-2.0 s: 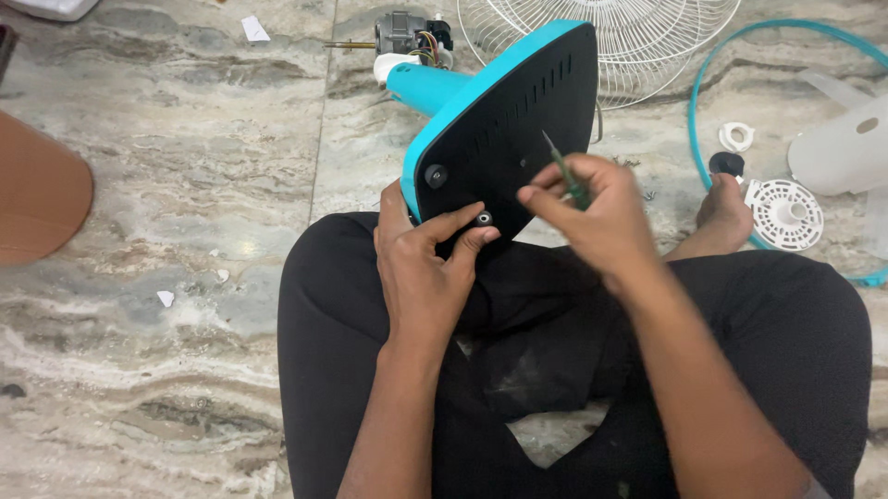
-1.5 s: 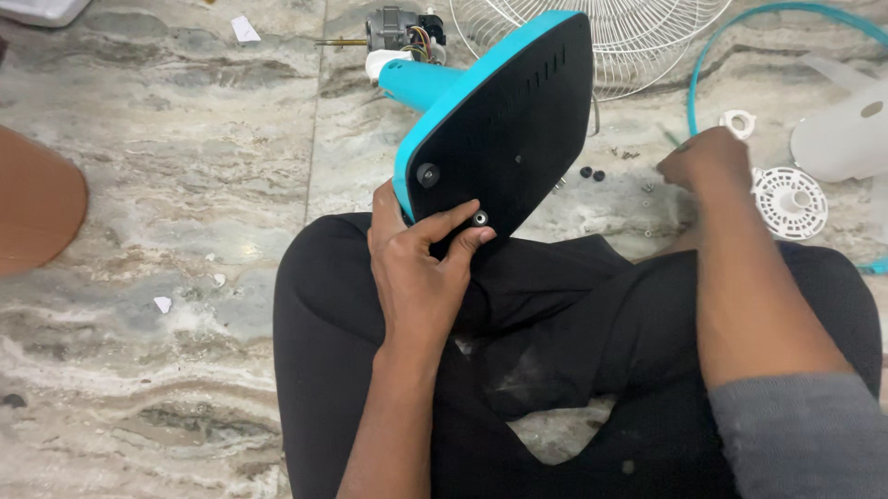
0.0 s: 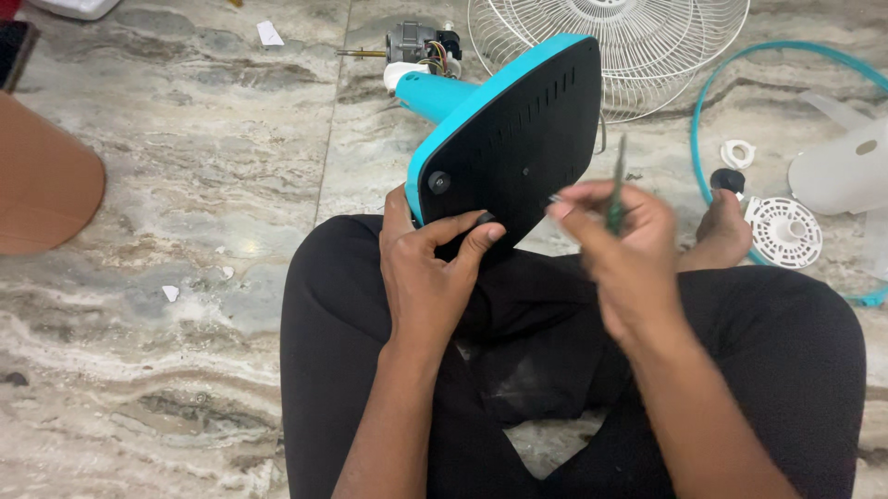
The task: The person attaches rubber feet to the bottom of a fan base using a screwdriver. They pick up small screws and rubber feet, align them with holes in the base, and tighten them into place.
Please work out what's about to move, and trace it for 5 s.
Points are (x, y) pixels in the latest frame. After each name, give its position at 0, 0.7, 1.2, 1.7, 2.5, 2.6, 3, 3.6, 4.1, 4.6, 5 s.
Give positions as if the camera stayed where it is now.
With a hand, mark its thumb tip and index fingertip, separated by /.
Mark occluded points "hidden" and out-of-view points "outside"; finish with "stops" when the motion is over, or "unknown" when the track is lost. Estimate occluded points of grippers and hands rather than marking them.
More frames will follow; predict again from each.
teal and black fan base: (506, 144) (506, 141) (507, 143) (516, 139) (520, 140) (520, 141) (522, 140) (523, 139) (528, 140) (511, 143) (496, 124)
green screwdriver: (616, 197) (557, 218) (554, 219) (551, 202) (553, 207) (555, 209) (549, 213) (549, 208) (554, 206) (538, 226) (520, 244)
black rubber foot: (486, 219) (486, 224) (487, 228) (492, 226) (496, 224) (496, 225) (498, 222) (501, 226) (515, 228) (487, 248) (474, 262)
small silver screw: (554, 198) (497, 232) (495, 235) (497, 229) (501, 228) (501, 228) (502, 224) (504, 230) hidden hidden hidden
left hand: (506, 230)/(482, 210) (500, 232)/(479, 212) (502, 237)/(480, 217) (495, 234)/(485, 213) (495, 231)/(487, 215) (497, 231)/(489, 213) (494, 227)/(493, 210) (493, 227)/(491, 213) (475, 252)/(502, 189) (451, 223)/(464, 188) (439, 249)/(451, 160)
right hand: (558, 210)/(566, 198) (505, 239)/(503, 227) (503, 243)/(502, 230) (501, 239)/(503, 218) (501, 239)/(510, 224) (502, 239)/(508, 221) (502, 235)/(508, 227) (499, 238)/(498, 216) (509, 231)/(512, 221) (487, 255)/(492, 240) (475, 269)/(476, 256)

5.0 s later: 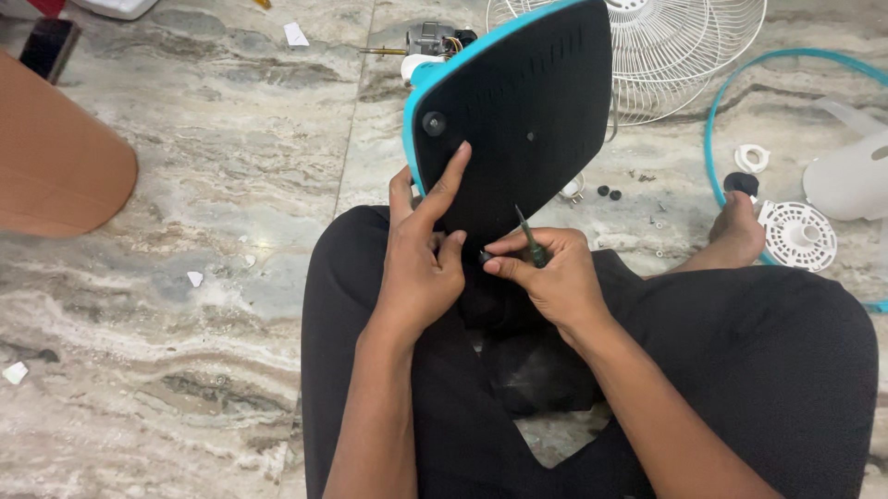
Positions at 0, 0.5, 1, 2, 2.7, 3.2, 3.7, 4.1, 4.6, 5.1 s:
teal and black fan base: (511, 119) (508, 116) (513, 120) (506, 119) (500, 117) (470, 111) (463, 107) (478, 130) (473, 136) (471, 146)
green screwdriver: (531, 240) (530, 238) (528, 237) (527, 231) (520, 229) (535, 242) (533, 238) (519, 260) (509, 246) (477, 302)
black rubber foot: (486, 256) (484, 253) (484, 249) (478, 247) (470, 244) (449, 223) (433, 230) (433, 253) (405, 254) (407, 260)
left hand: (452, 243)/(466, 154) (462, 229)/(478, 164) (466, 239)/(483, 170) (479, 249)/(481, 167) (467, 248)/(471, 162) (449, 224)/(443, 141) (439, 230)/(423, 175) (434, 252)/(384, 225) (407, 253)/(398, 247) (410, 264)/(403, 203)
right hand: (487, 264)/(487, 251) (485, 258)/(490, 247) (485, 255)/(487, 244) (483, 251)/(489, 241) (501, 257)/(500, 226) (534, 253)/(530, 230) (524, 245)/(518, 218) (513, 265)/(514, 244) (504, 254)/(500, 235) (475, 311)/(478, 285)

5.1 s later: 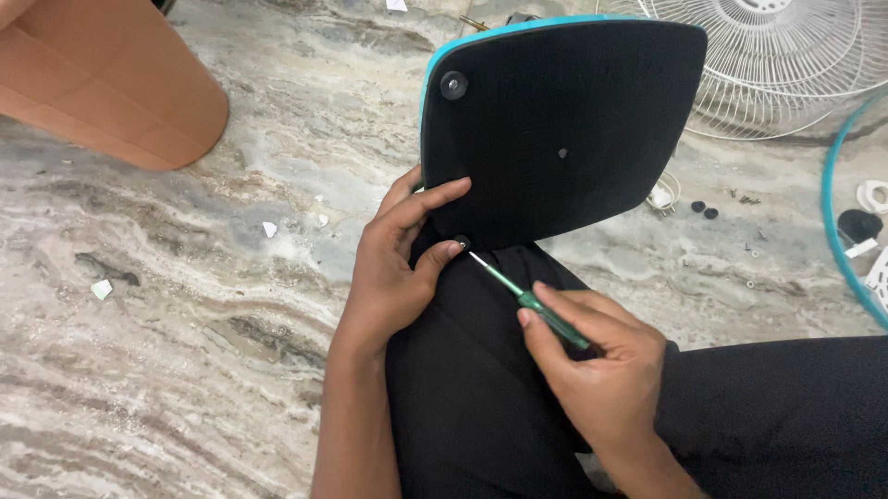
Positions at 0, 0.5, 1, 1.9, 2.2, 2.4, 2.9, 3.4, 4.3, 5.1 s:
green screwdriver: (530, 301) (504, 306) (499, 303) (492, 299) (495, 291) (490, 290) (486, 302) (500, 298) (497, 298) (492, 295)
right hand: (526, 311)/(534, 284) (499, 311)/(508, 298) (495, 307)/(500, 302) (478, 297)/(497, 286) (484, 290)/(501, 271) (473, 307)/(492, 282) (477, 308)/(489, 291) (494, 297)/(506, 283) (495, 302)/(507, 288) (486, 302)/(496, 293)

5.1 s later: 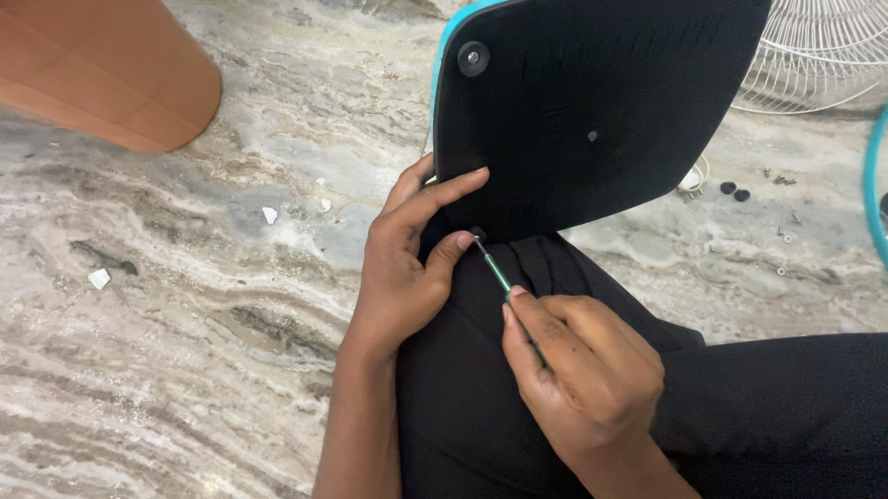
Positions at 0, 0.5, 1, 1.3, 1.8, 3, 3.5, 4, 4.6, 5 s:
right hand: (506, 302)/(517, 293) (502, 297)/(524, 289) (508, 294)/(526, 282) (504, 295)/(522, 284) (504, 297)/(519, 282) (512, 284)/(528, 278) (515, 308)/(529, 292) (510, 290)/(524, 287) (497, 305)/(516, 293) (504, 291)/(516, 282)

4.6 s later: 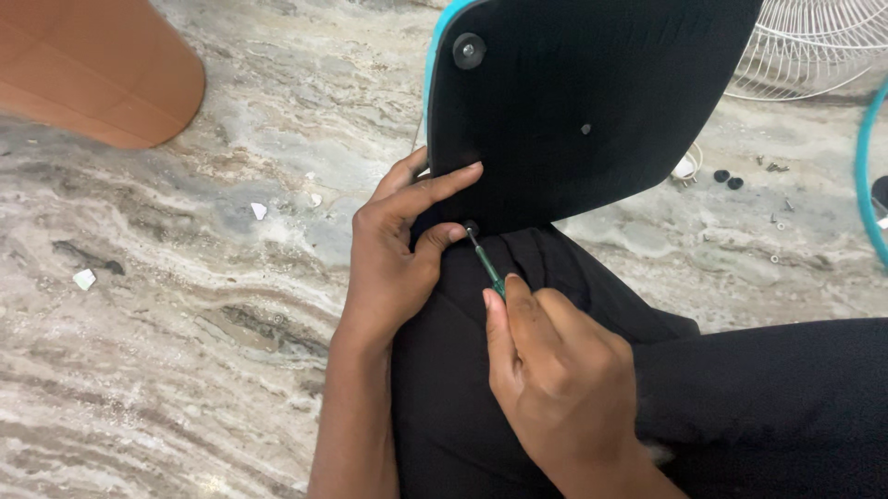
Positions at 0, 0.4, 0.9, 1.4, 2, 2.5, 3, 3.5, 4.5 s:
right hand: (489, 298)/(508, 286) (496, 284)/(508, 275) (495, 295)/(504, 272) (484, 298)/(500, 281) (503, 280)/(502, 279) (492, 299)/(506, 271) (492, 286)/(509, 274) (499, 280)/(518, 264) (503, 293)/(512, 270)

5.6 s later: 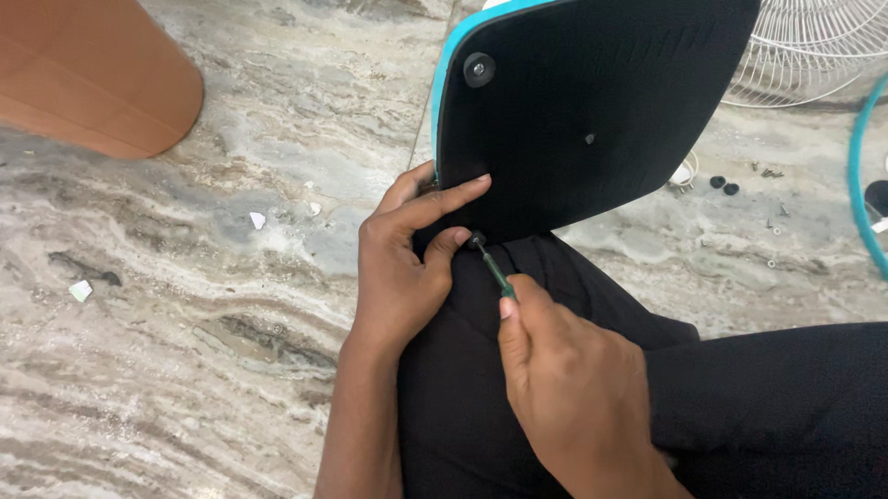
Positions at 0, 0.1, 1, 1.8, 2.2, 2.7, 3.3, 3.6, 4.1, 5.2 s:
teal and black fan base: (583, 114) (584, 115) (579, 113) (580, 125) (575, 103) (581, 112) (572, 122) (573, 121) (546, 119) (505, 128)
green screwdriver: (506, 288) (512, 289) (509, 292) (513, 296) (548, 279) (542, 281) (691, 217) (705, 198) (702, 190) (666, 206)
black rubber foot: (476, 240) (476, 239) (476, 242) (472, 244) (474, 236) (475, 236) (470, 240) (466, 234) (452, 230) (428, 234)
small silver screw: (476, 240) (476, 239) (476, 242) (472, 246) (474, 236) hidden hidden hidden hidden (428, 234)
left hand: (465, 233)/(486, 176) (464, 233)/(485, 178) (465, 237)/(483, 180) (460, 238)/(482, 184) (458, 238)/(478, 175) (480, 244)/(481, 177) (482, 252)/(477, 181) (477, 243)/(470, 176) (457, 244)/(452, 176) (675, 91)/outside
right hand: (506, 304)/(518, 288) (511, 302)/(511, 293) (506, 302)/(518, 295) (542, 298)/(495, 308) (570, 289)/(528, 284) (557, 281)/(522, 277) (673, 233)/(642, 228) (697, 207)/(670, 201) (638, 197)/(661, 195) (611, 221)/(636, 208)

